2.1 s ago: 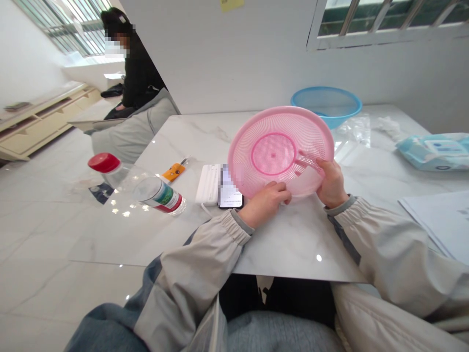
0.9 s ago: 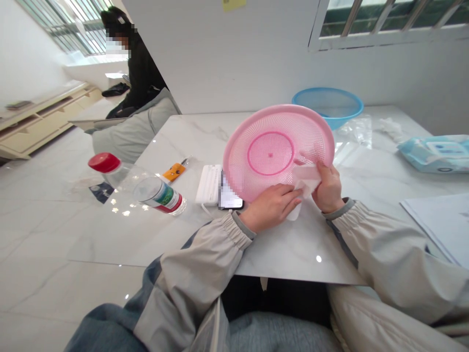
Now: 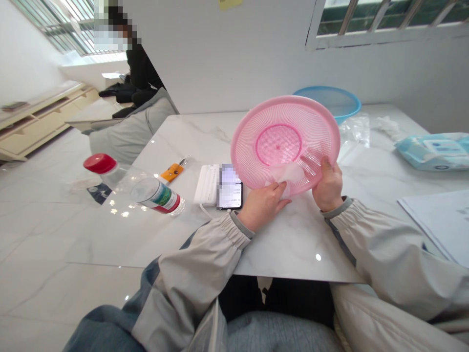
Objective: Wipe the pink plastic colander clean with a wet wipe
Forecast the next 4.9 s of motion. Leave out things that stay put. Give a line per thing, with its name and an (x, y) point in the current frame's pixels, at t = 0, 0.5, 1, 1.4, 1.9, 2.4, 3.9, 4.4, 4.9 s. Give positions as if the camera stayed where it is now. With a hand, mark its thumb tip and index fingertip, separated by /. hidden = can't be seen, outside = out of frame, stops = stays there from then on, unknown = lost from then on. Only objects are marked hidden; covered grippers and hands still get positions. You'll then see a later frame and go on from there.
pink plastic colander: (285, 145) (298, 136) (308, 125) (310, 125) (315, 122) (303, 140) (305, 139) (301, 125) (313, 123)
white wet wipe: (290, 177) (288, 170) (279, 165) (269, 167) (274, 159) (258, 175) (264, 180) (262, 178) (265, 175)
left hand: (288, 201)/(285, 184) (281, 194)/(286, 177) (276, 188)/(281, 174) (281, 178)/(280, 170) (272, 171)/(251, 153) (268, 173)/(264, 166) (278, 177)/(272, 170) (279, 177)/(273, 171) (270, 189)/(273, 170)
right hand: (325, 154)/(316, 149) (335, 153)/(329, 145) (331, 155)/(324, 148) (313, 166)/(317, 151) (313, 165)/(319, 152) (306, 167)/(308, 147) (301, 162)/(287, 161) (296, 166)/(284, 161) (309, 157)/(295, 156)

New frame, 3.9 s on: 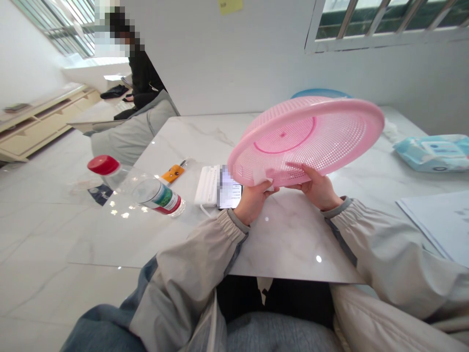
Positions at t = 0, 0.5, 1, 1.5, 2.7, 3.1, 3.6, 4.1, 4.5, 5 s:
pink plastic colander: (304, 141) (300, 127) (312, 124) (320, 118) (316, 121) (310, 121) (303, 140) (299, 136) (310, 147) (315, 138)
white wet wipe: (264, 181) (262, 178) (265, 176) (265, 168) (263, 168) (262, 168) (266, 176) (266, 178) (261, 176) (269, 180)
left hand: (278, 178)/(271, 171) (279, 178)/(272, 172) (269, 190)/(272, 171) (267, 173)/(270, 172) (255, 163)/(263, 161) (257, 162)/(265, 166) (267, 170)/(266, 167) (268, 171)/(264, 165) (266, 170)/(263, 166) (272, 173)/(267, 164)
right hand: (300, 163)/(287, 162) (296, 167)/(284, 162) (308, 158)/(295, 157) (310, 158)/(298, 156) (306, 159)/(295, 157) (304, 159)/(290, 156) (300, 164)/(287, 158) (293, 170)/(279, 166) (318, 154)/(315, 152) (311, 156)/(296, 155)

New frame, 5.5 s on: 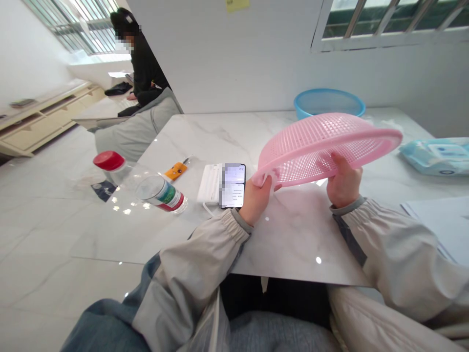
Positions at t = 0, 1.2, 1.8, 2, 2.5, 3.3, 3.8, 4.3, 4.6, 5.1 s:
pink plastic colander: (325, 148) (321, 138) (318, 146) (317, 145) (315, 138) (319, 149) (313, 142) (318, 136) (323, 132) (323, 129)
left hand: (276, 175)/(274, 170) (281, 178)/(271, 161) (280, 181)/(276, 169) (282, 182)/(277, 169) (284, 181)/(277, 166) (278, 180)/(275, 168) (277, 178)/(267, 161) (285, 180)/(277, 164) (283, 179)/(279, 177) (287, 177)/(277, 195)
right hand: (331, 153)/(334, 150) (312, 158)/(301, 154) (329, 151)/(327, 146) (326, 152)/(324, 147) (318, 156)/(312, 153) (334, 149)/(328, 149) (322, 152)/(312, 153) (316, 154)/(300, 155) (317, 154)/(301, 155) (310, 158)/(292, 156)

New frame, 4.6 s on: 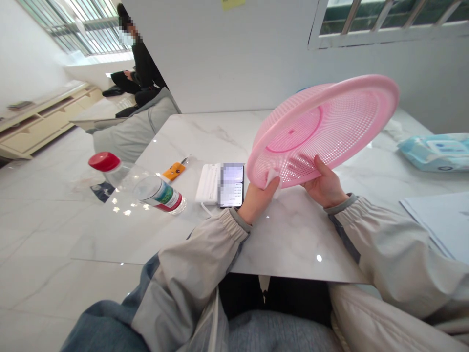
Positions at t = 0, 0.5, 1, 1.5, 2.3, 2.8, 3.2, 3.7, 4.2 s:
pink plastic colander: (320, 130) (320, 126) (320, 123) (326, 123) (331, 123) (304, 124) (308, 132) (304, 122) (307, 131)
white wet wipe: (273, 179) (274, 180) (276, 181) (283, 181) (280, 182) (277, 187) (280, 194) stops
left hand: (281, 178)/(277, 175) (285, 175)/(275, 194) (289, 177)/(280, 193) (293, 185)/(282, 202) (291, 182)/(281, 195) (287, 189)/(278, 199) (287, 194)/(280, 203) (290, 188)/(284, 202) (290, 195)/(284, 209)
right hand: (315, 152)/(299, 154) (307, 156)/(290, 155) (302, 160)/(291, 158) (304, 159)/(293, 158) (302, 160)/(291, 158) (311, 157)/(306, 150) (312, 156)/(309, 148) (306, 158)/(301, 149) (320, 153)/(316, 145)

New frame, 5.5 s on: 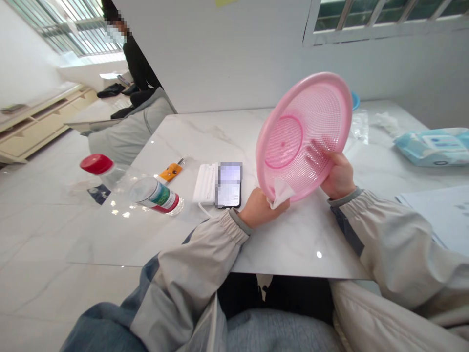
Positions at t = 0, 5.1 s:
left hand: (287, 200)/(281, 209) (281, 191)/(278, 202)

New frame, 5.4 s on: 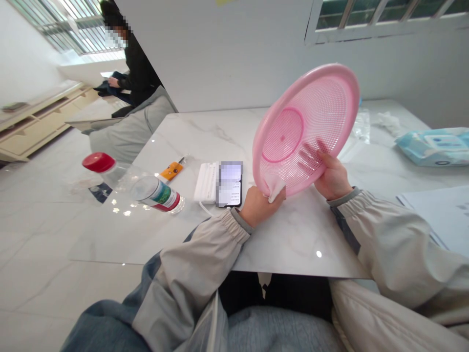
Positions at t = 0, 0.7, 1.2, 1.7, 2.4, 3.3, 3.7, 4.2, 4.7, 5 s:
pink plastic colander: (306, 132) (305, 122) (314, 135) (302, 132) (312, 139) (308, 130) (310, 138) (299, 127) (298, 123) (302, 124)
right hand: (316, 149)/(317, 140) (303, 153)/(297, 148) (324, 144)/(327, 136) (312, 150)/(313, 141) (324, 146)/(326, 137) (314, 150)/(314, 144) (321, 148)/(323, 137) (314, 150)/(315, 137) (308, 152)/(306, 140) (305, 155)/(301, 145)

